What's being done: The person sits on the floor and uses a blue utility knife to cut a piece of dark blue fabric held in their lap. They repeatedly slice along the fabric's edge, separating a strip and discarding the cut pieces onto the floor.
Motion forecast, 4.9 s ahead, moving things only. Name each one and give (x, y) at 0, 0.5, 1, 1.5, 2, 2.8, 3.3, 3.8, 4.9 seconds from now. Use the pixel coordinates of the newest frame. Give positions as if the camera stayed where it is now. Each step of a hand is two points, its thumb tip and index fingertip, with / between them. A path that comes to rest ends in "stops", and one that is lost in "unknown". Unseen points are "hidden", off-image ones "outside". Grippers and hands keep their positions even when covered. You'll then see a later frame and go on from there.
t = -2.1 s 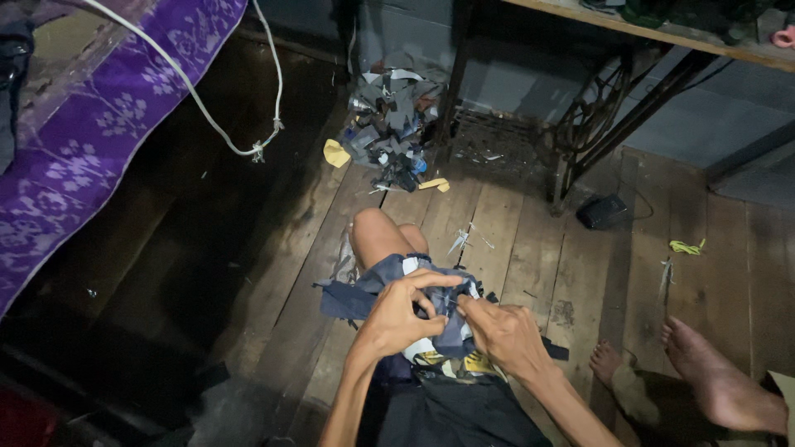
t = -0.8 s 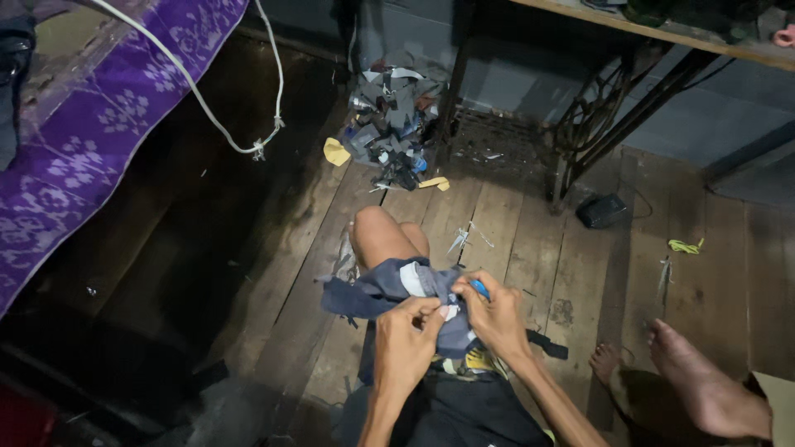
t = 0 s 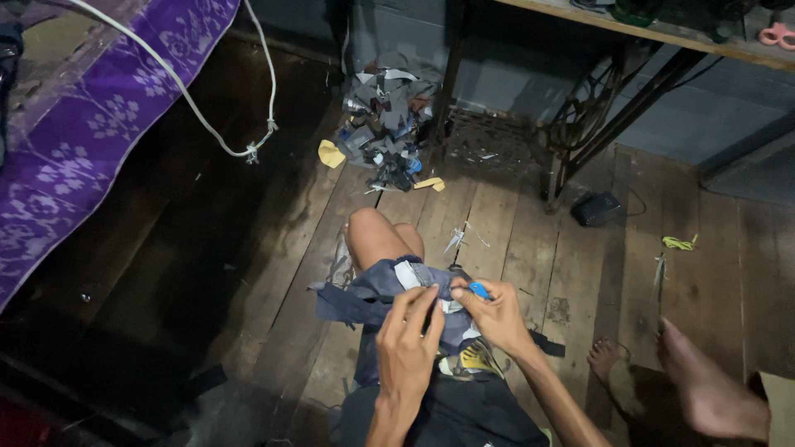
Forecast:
blue utility knife: (476, 288) (478, 282) (476, 296) (465, 307) (461, 311) (458, 310) (456, 310) (455, 307) (448, 304)
left hand: (438, 305)/(434, 285) (440, 304)/(443, 296) (446, 294)/(447, 292) (451, 295)/(452, 295) (452, 300)/(455, 302) (449, 299)/(450, 298) (446, 298)/(448, 298) (448, 300)/(450, 303) (442, 305)/(445, 306)
right hand: (452, 291)/(454, 299) (456, 285)/(483, 302) (485, 300)/(472, 305) (472, 315)/(466, 314) (464, 317)/(465, 323) (460, 315)/(460, 319) (459, 315)/(459, 319) (453, 313)/(452, 316) (451, 315)/(450, 320)

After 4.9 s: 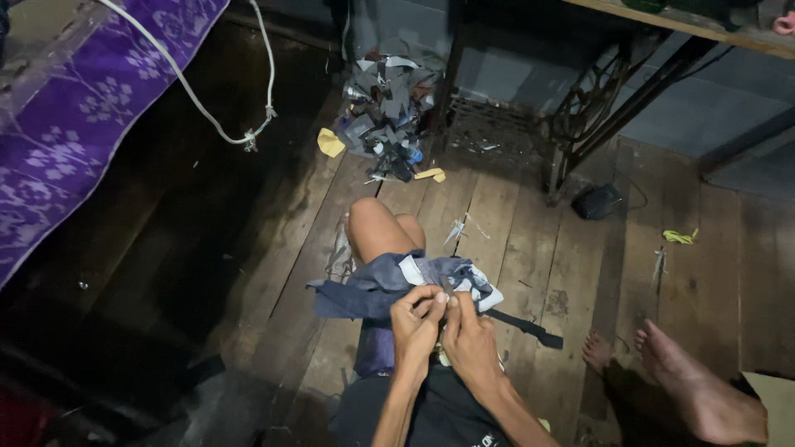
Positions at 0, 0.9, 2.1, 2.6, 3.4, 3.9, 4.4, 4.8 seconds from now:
dark blue fabric with white lining: (400, 282) (400, 278) (419, 275) (409, 274) (427, 277) (396, 275) (402, 255) (408, 263)
blue utility knife: (448, 294) (481, 281) (496, 230) (513, 268) (515, 214) (531, 211) (459, 268) (480, 238)
left hand: (443, 295)/(446, 297) (449, 293)/(442, 286) (424, 276)/(403, 271) (430, 273)/(405, 259) (426, 253)/(417, 260) (347, 229)/(343, 266) (382, 250)/(392, 274) (396, 267)/(395, 259)
right hand: (452, 306)/(451, 311) (458, 280)/(490, 303) (482, 216)/(476, 252) (463, 269)/(474, 263) (494, 227)/(493, 226) (489, 214)/(484, 221) (429, 263)/(436, 249) (437, 238)/(454, 261)

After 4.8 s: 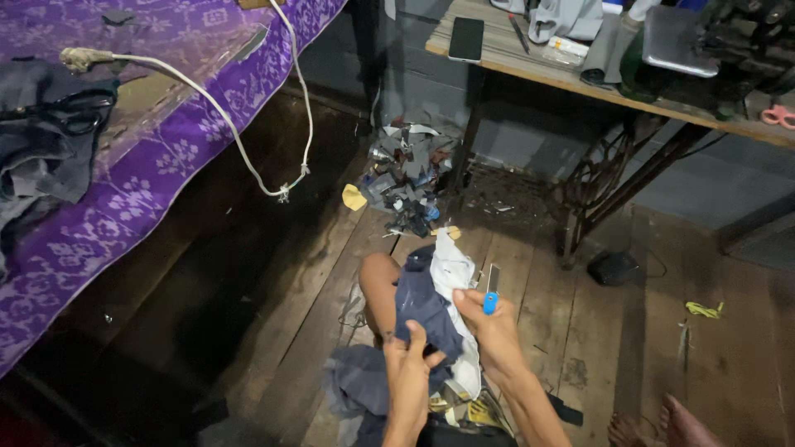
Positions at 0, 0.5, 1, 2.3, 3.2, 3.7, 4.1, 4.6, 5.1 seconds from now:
dark blue fabric with white lining: (425, 313) (425, 310) (423, 315) (425, 319) (425, 322) (425, 325) (425, 325) (429, 325) (435, 326)
blue utility knife: (492, 294) (491, 298) (468, 329) hidden (489, 337) (475, 319) (482, 326) (469, 343) hidden
left hand: (413, 316)/(412, 309) (449, 319)/(442, 331) (446, 320)/(441, 340) (441, 324)/(429, 346) (437, 329)/(415, 313) (445, 330)/(419, 330) (444, 328)/(421, 325) (447, 328)/(441, 322) (450, 331)/(445, 331)
right hand: (453, 292)/(467, 314) (459, 296)/(462, 311) (469, 337)/(468, 337) (468, 342)/(466, 340) (469, 328)/(467, 339) (451, 316)/(470, 338) (461, 319)/(468, 330) (472, 349)/(477, 353) (483, 354)/(475, 346)

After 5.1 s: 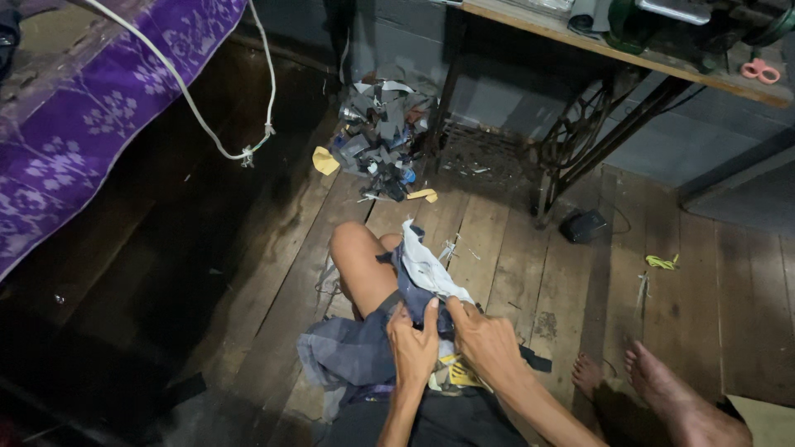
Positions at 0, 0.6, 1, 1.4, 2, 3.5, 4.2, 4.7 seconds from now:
left hand: (432, 300)/(426, 301) (433, 302)/(428, 294) (431, 301)/(421, 301) (431, 304)/(407, 301) (426, 298)/(417, 290) (428, 298)/(423, 316) (424, 297)/(417, 291) (426, 300)/(421, 287)
right hand: (464, 321)/(456, 313) (463, 319)/(456, 311) (455, 314)/(455, 312) (436, 288)/(464, 302) (440, 291)/(442, 296) (457, 314)/(447, 308) (446, 308)/(442, 305) (429, 287)/(452, 308)

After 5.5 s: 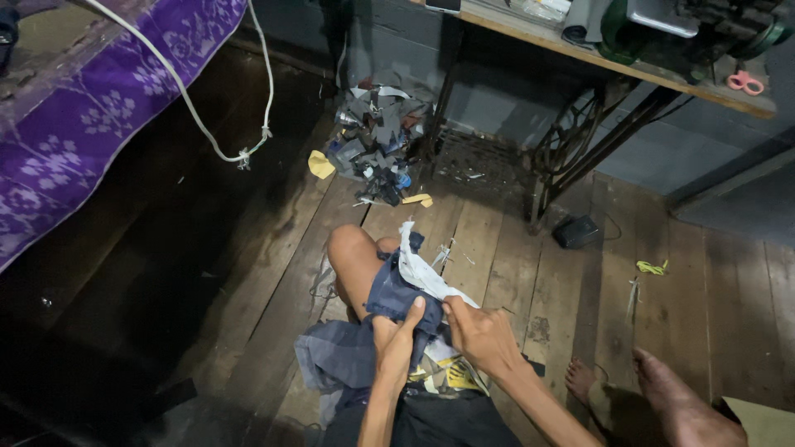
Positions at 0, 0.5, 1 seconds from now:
blue utility knife: (446, 312) (448, 299) (450, 287)
right hand: (448, 309)/(450, 312) (447, 308)/(442, 313) (430, 289)/(453, 304)

